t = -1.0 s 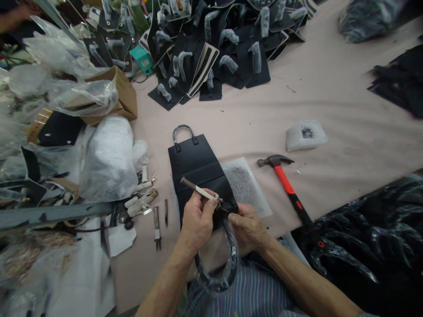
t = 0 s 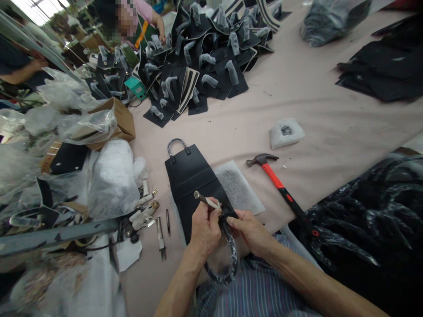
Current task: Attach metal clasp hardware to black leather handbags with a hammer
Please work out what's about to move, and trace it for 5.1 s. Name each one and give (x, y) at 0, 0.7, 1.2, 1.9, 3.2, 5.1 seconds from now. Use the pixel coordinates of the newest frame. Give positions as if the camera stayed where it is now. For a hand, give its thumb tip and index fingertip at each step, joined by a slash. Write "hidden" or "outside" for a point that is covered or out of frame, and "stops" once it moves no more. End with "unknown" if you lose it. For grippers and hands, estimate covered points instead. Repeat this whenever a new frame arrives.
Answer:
black leather handbag: (197, 187) (199, 190) (198, 191) (198, 191) (198, 191) (205, 191)
red and black claw hammer: (276, 180) (276, 180) (276, 180) (278, 182) (372, 241) (282, 180)
metal punch with crossbar guide: (208, 202) (216, 220) (217, 222) (219, 217) (224, 214) (171, 230)
left hand: (216, 209)/(218, 204) (222, 219)/(226, 215) (223, 220)/(227, 216) (224, 219)/(226, 214) (224, 220)/(229, 219) (180, 231)/(185, 226)
right hand: (225, 221)/(226, 224) (236, 230)/(238, 230) (242, 228)/(242, 226) (279, 192)/(280, 188) (321, 270)/(329, 267) (253, 225)/(247, 227)

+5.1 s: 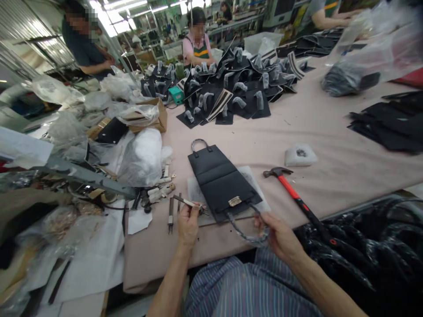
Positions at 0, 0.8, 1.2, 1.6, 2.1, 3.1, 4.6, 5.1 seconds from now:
black leather handbag: (221, 181) (230, 182) (232, 179) (234, 178) (231, 178) stops
metal punch with crossbar guide: (188, 203) (199, 193) (205, 187) (205, 187) (205, 191) (208, 190) (211, 194) (211, 192)
left hand: (197, 204)/(199, 205) (210, 197)/(211, 196) (214, 190)/(217, 193) (214, 190)/(218, 194) (214, 194)/(217, 195) (218, 196)/(220, 197) (220, 200)/(222, 199) (220, 201)/(221, 200)
right hand: (261, 213)/(254, 217) (236, 222)/(230, 220) (238, 215)/(232, 216) (236, 214)/(229, 206) (235, 218)/(228, 215) (235, 216)/(231, 219) (235, 213)/(233, 221) (234, 217)/(231, 223)

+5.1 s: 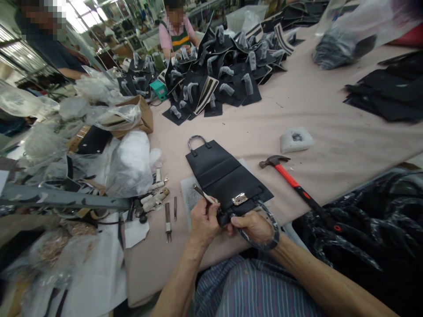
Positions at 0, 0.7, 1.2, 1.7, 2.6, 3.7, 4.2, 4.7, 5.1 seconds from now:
red and black claw hammer: (290, 180) (290, 180) (290, 180) (290, 180) (287, 178) (276, 205) (289, 174) stops
metal punch with crossbar guide: (205, 195) (216, 204) (212, 208) (216, 210) (222, 209) (222, 209) (212, 203) (201, 196) (175, 213)
left hand: (215, 204)/(217, 203) (221, 211)/(224, 209) (219, 212)/(222, 209) (222, 215)/(224, 209) (224, 216)/(225, 214) (223, 218)/(225, 216) unknown
right hand: (232, 221)/(229, 226) (240, 230)/(232, 230) (245, 237)/(239, 239) (251, 261)/(248, 267) (289, 188)/(290, 196) (287, 232)/(300, 237) (368, 186)/(358, 172) (236, 216)/(229, 199) (256, 207)/(253, 195)

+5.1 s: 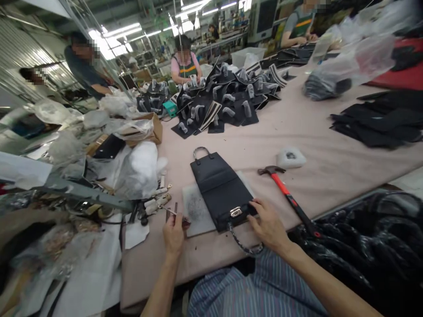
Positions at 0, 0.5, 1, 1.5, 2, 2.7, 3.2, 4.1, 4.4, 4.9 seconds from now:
black leather handbag: (221, 189) (219, 188) (216, 187) (216, 185) (216, 186) (215, 181) (212, 179) stops
metal punch with crossbar guide: (176, 215) (176, 206) (172, 213) stops
two-prong metal punch: (167, 214) (167, 214) (167, 214) (167, 214) (167, 214) (167, 214) (167, 214) (168, 218) (188, 197) (200, 199)
left hand: (181, 212)/(184, 217) (182, 209)/(185, 215) (194, 215)/(194, 215) (213, 220)/(217, 217) (210, 225)/(214, 226) (206, 220)/(211, 209) (175, 223)/(178, 214) (168, 222)/(168, 217) (199, 198)/(195, 195) (207, 198)/(206, 195)
right hand: (250, 215)/(248, 203) (238, 216)/(241, 206) (245, 209)/(234, 210) (243, 209)/(239, 213) (246, 213)/(245, 218) (244, 216)/(232, 198) (239, 208)/(232, 190) (239, 207)/(230, 194) stops

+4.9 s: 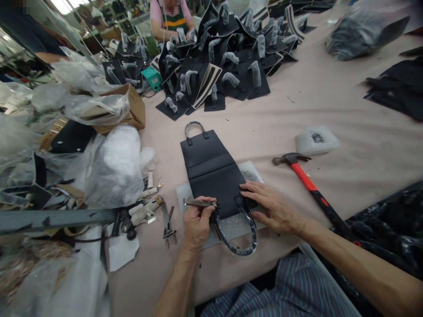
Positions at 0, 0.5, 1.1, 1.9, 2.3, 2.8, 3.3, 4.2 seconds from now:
red and black claw hammer: (307, 180) (307, 180) (307, 180) (307, 180) (307, 180) (306, 182) (303, 167) (371, 193)
two-prong metal punch: (200, 203) (201, 205) (204, 207) (207, 205) (212, 201) (215, 199) (215, 198) (218, 197)
left hand: (211, 206)/(210, 201) (213, 206)/(210, 201) (216, 207)/(213, 203) (217, 206)/(217, 201) (220, 205)/(221, 200) (221, 206)/(224, 202) stops
right hand: (253, 211)/(240, 195) (253, 211)/(241, 193) (254, 210)/(241, 194) (253, 211)/(241, 194) (257, 209)/(247, 191) (312, 199)/(320, 195) (308, 183)/(302, 192) (355, 227)/(348, 231)

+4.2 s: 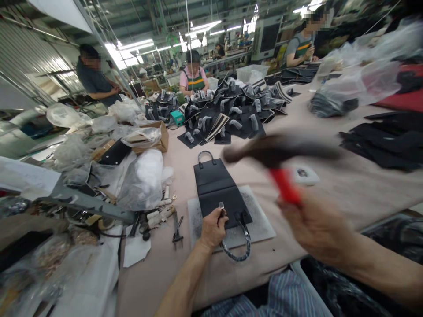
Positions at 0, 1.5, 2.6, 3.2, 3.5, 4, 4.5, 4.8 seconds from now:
red and black claw hammer: (291, 194) (298, 210) stops
two-prong metal punch: (222, 210) (214, 214) (214, 210) (210, 209) (210, 209) (215, 210) stops
left hand: (224, 218)/(227, 216) (220, 215)/(222, 212) (223, 212)/(222, 210) (219, 211)/(218, 209) (218, 211)/(218, 208) (222, 212)/(222, 209) stops
right hand: (279, 205)/(283, 212) (251, 216)/(240, 206) stops

